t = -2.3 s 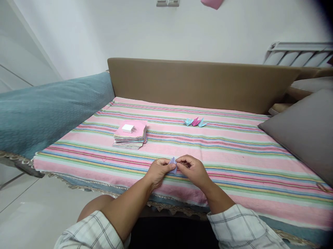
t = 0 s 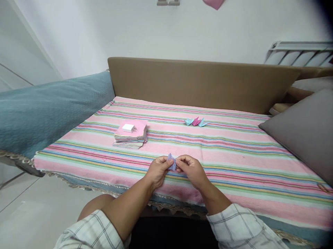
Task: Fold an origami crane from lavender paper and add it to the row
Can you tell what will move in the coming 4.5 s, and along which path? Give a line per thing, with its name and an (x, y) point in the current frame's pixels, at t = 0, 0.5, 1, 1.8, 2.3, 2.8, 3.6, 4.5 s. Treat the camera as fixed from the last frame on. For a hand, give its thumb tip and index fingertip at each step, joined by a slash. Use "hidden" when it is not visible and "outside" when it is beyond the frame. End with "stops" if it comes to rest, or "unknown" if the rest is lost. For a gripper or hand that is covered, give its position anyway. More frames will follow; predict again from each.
left hand: (174, 160)/(173, 162) (173, 158)/(173, 155) (174, 159)/(174, 156) (174, 159)/(172, 162) (176, 161)/(176, 161) (176, 162)/(174, 157) (175, 161)/(172, 163) (172, 157)/(170, 157)
right hand: (176, 161)/(176, 162) (170, 167)/(171, 167) (170, 165)/(172, 170) (171, 165)/(174, 170) (172, 165)/(175, 172) (173, 163)/(175, 168) (175, 164)/(173, 162) (172, 168)/(174, 165)

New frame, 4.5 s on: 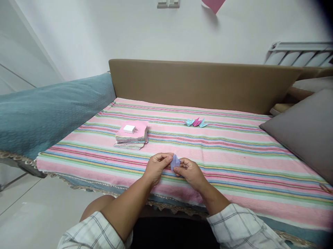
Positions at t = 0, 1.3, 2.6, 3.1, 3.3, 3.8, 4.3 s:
left hand: (173, 158)/(172, 158) (172, 155)/(171, 159) (177, 162)/(173, 166) (178, 163)/(173, 168) (177, 162)/(172, 166) (179, 167)/(177, 163) (179, 165)/(177, 163)
right hand: (174, 169)/(175, 166) (173, 167)/(175, 167) (174, 166)/(175, 162) (172, 170)/(175, 163) (173, 168)/(174, 161) (176, 164)/(179, 158) (178, 163)/(179, 161)

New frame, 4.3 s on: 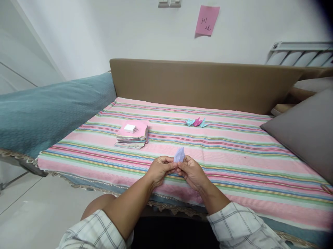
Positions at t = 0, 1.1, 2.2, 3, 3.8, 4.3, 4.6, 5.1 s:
left hand: (179, 164)/(177, 162) (177, 161)/(174, 163) (177, 162)/(175, 157) (175, 159)/(175, 159) (176, 160)/(175, 160) (175, 161)/(175, 160) (175, 161)/(176, 160) (175, 158)/(174, 156)
right hand: (178, 163)/(179, 161) (185, 155)/(180, 157) (179, 161)/(177, 161) (179, 162)/(177, 161) (179, 160)/(180, 159) stops

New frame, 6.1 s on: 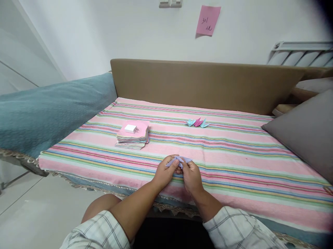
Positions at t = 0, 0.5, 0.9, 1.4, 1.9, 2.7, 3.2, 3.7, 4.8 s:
left hand: (179, 160)/(180, 159) (179, 161)/(183, 162) (180, 159)/(184, 164) (177, 158)/(178, 168) (178, 158)/(178, 168) (178, 158)/(178, 170) (176, 156)/(179, 167) (175, 156)/(177, 167) (174, 154)/(175, 167)
right hand: (180, 159)/(177, 160) (180, 159)/(179, 164) (183, 157)/(180, 166) (184, 156)/(181, 166) (183, 157)/(181, 166) (180, 159)/(179, 168) (183, 156)/(181, 167) stops

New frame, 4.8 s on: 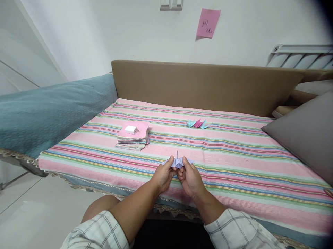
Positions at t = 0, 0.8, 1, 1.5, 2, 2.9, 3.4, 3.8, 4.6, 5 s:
lavender origami crane: (177, 163) (177, 162) (178, 162) (179, 161) (180, 160) (182, 159) (178, 156) stops
left hand: (174, 155)/(175, 168) (173, 155)/(176, 165) (173, 155)/(176, 159) (173, 155)/(175, 159) (174, 156)/(174, 160) (172, 156)/(173, 159) (170, 153)/(171, 158) (171, 154)/(172, 158) (174, 155)/(174, 160) (172, 155)/(171, 156)
right hand: (183, 157)/(181, 169) (184, 157)/(183, 165) (184, 157)/(183, 165) (187, 155)/(184, 162) (189, 154)/(186, 160) (192, 154)/(191, 161) (191, 153)/(189, 156) (185, 156)/(186, 155) stops

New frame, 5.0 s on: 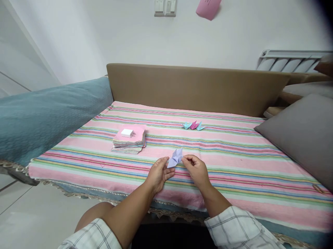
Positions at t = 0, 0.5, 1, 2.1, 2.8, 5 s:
lavender origami crane: (175, 158) (176, 166) (172, 163) (173, 157) (175, 128) (173, 126)
left hand: (168, 158)/(168, 158) (170, 157)/(170, 164) (168, 158)/(161, 164) (172, 161)/(170, 159) (166, 160)/(163, 161) unknown
right hand: (182, 159)/(182, 158) (184, 161)/(182, 160) (188, 156)/(186, 153) (179, 161)/(178, 163) (177, 129)/(176, 130) (141, 140)/(143, 137)

